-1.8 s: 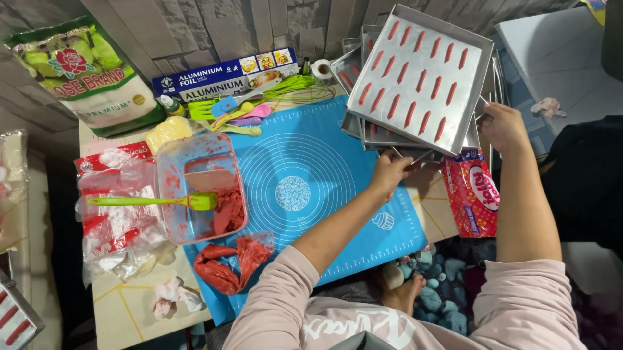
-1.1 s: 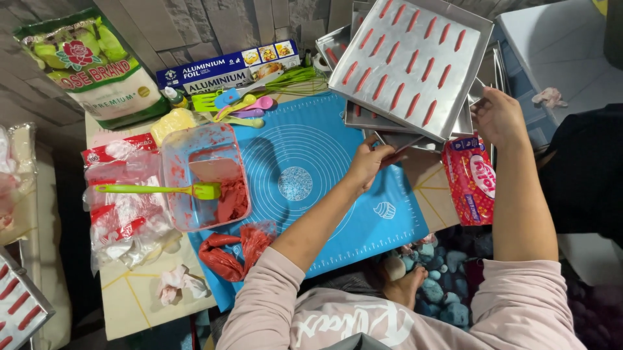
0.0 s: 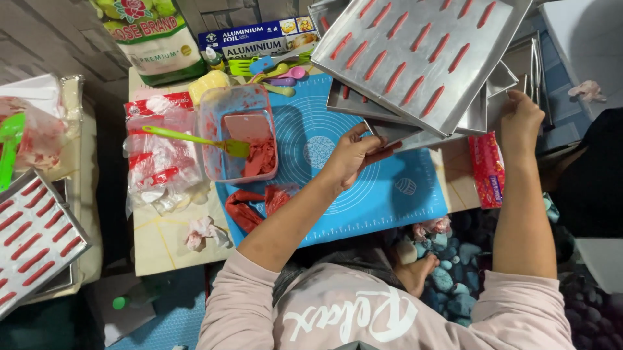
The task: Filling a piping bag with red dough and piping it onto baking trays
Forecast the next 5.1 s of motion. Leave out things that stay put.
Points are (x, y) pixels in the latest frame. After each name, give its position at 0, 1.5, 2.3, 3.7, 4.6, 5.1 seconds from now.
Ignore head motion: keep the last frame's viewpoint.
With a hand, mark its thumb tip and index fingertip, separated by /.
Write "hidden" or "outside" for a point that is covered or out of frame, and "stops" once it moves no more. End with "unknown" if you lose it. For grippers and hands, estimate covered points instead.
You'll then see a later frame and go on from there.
stack of metal trays with piped red dough: (414, 53) (432, 58) (442, 54) (426, 63) stops
crumpled red-stained tissue: (204, 233) (204, 233) (204, 233) (281, 233) (246, 264) (221, 249)
left hand: (381, 141)/(381, 135) (406, 140)/(403, 135) (423, 123)/(421, 121) (277, 240)/(283, 225) (237, 272)/(246, 258) (229, 215)/(215, 197)
right hand: (515, 113)/(512, 94) (512, 88)/(506, 85) (511, 84)/(506, 78) (305, 188)/(254, 203) (266, 223)/(229, 252) (264, 233)/(255, 219)

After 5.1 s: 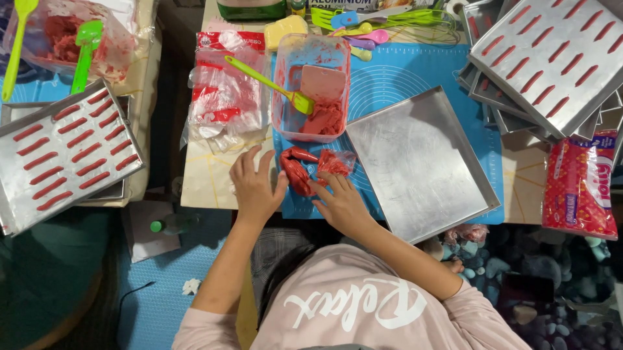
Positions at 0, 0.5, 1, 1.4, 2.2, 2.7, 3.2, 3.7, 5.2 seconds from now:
crumpled red-stained tissue: (271, 202) (252, 179) stops
piping bag of red dough: (306, 177) (310, 176) (304, 184) (311, 178) (379, 175) (413, 176) (430, 170) (445, 173) (401, 146)
left hand: (284, 172)/(274, 151) (294, 160)/(295, 151) (279, 166)/(285, 160) (266, 168)/(277, 160) (356, 172)/(341, 145) (401, 150)/(399, 141) (436, 147)/(429, 144) (450, 145)/(442, 142) (416, 148)/(417, 163)
right hand: (312, 199)/(308, 183) (316, 192)/(312, 178) (328, 204)/(328, 203) (356, 187)/(346, 182) (405, 178)/(404, 176) (440, 187)/(444, 187) (441, 185)/(451, 184) (464, 191)/(468, 189) (413, 164)/(407, 175)

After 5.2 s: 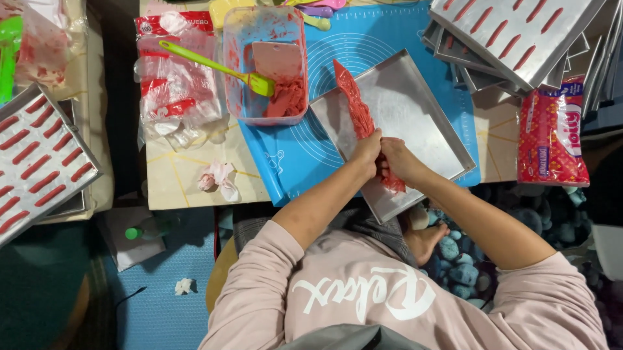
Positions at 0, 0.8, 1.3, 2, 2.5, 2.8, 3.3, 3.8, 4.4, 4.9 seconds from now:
piping bag of red dough: (366, 128) (366, 128) (365, 130) (360, 123) (358, 117) (362, 118) (378, 154) (374, 160) (371, 166) (367, 154)
left hand: (382, 129)/(385, 143) (383, 136)/(384, 146) (383, 135)/(378, 143) (378, 125)/(373, 132) (364, 94)/(353, 99) (374, 106)/(359, 97) (386, 149)/(369, 135) (380, 134)/(365, 122) (376, 147)/(368, 141) (364, 127)/(366, 138)
right hand: (379, 146)/(374, 158) (378, 168)/(387, 182) (376, 181)/(385, 189) (373, 186)/(383, 194) (394, 167)/(405, 170) (438, 133)/(428, 136) (425, 142)/(441, 137) (399, 153)/(398, 143) (374, 173)/(373, 177) (363, 169)/(371, 176)

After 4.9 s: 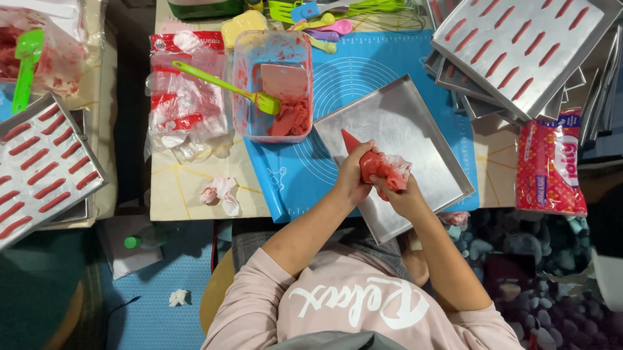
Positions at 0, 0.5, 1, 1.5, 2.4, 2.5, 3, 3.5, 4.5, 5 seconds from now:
piping bag of red dough: (376, 167) (368, 161) (367, 158) (366, 157) (366, 157) (366, 157) (366, 158) (366, 161) (368, 165) (371, 168)
left hand: (373, 141)/(375, 151) (362, 135)/(366, 147) (356, 131)/(359, 144) (352, 132)/(354, 145) (349, 132)/(357, 147) (349, 132)/(357, 147) (349, 132)/(355, 148) (348, 136)/(352, 151) (348, 138)/(350, 156) (349, 142)/(354, 159)
right hand: (371, 181)/(379, 189) (368, 177)/(369, 181) (369, 174)/(367, 178) (368, 173)/(369, 178) (371, 174)/(370, 181) (370, 174)/(370, 180) (372, 174)/(372, 183) (373, 176)/(374, 183) (373, 179)/(377, 189) (376, 182)/(379, 188)

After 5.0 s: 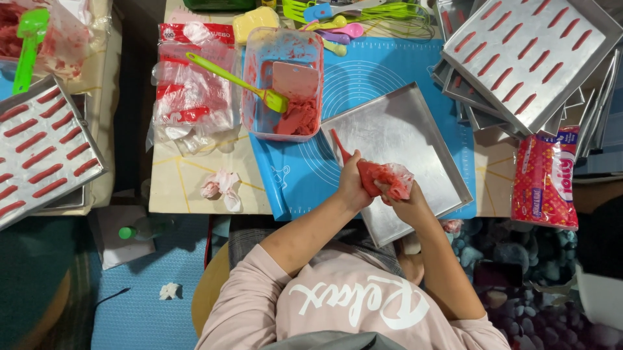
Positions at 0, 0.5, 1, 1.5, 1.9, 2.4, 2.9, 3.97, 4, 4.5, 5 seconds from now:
piping bag of red dough: (376, 176) (377, 175) (379, 175) (380, 177) (388, 162) (382, 153) (383, 155) (387, 163) (387, 163) (389, 172) (392, 177)
left hand: (355, 149)/(359, 166) (356, 150)/(362, 164) (358, 152)/(366, 164) (364, 154)/(369, 166) (369, 132)/(378, 144) (358, 125)/(368, 137) (358, 125)/(368, 139) (361, 133)/(371, 148) (361, 134)/(371, 148) (363, 140)/(374, 155) (366, 146)/(375, 160)
right hand: (380, 190)/(383, 196) (380, 185)/(381, 190) (382, 183)/(383, 190) (382, 187)/(384, 194) (392, 175)/(395, 185) (386, 167)/(389, 179) (386, 168)/(388, 180) (390, 178)/(393, 185) (390, 178)/(393, 185) (392, 183)/(395, 192) (392, 185)/(397, 193)

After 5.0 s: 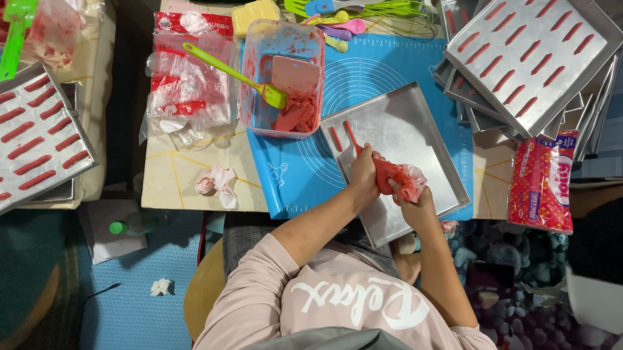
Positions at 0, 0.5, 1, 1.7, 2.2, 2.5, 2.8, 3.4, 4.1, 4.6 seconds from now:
piping bag of red dough: (390, 176) (391, 176) (403, 163) (400, 144) (401, 146) (402, 148) (405, 153) (409, 164) (409, 167) (412, 172)
left hand: (365, 144)/(374, 158) (366, 146)/(374, 159) (376, 131)/(389, 141) (368, 117)/(381, 127) (370, 117)/(382, 127) (371, 119)/(383, 129) (374, 125)/(385, 135) (377, 134)/(388, 145) (378, 137)/(388, 147) (405, 141)/(405, 156)
right hand: (390, 183)/(395, 192) (391, 183)/(396, 197) (404, 170)/(407, 185) (399, 148)/(404, 162) (400, 149)/(406, 164) (403, 152)/(408, 165) (404, 157)/(409, 170) (407, 168)/(412, 181) (407, 169)/(413, 181) (409, 175)/(416, 180)

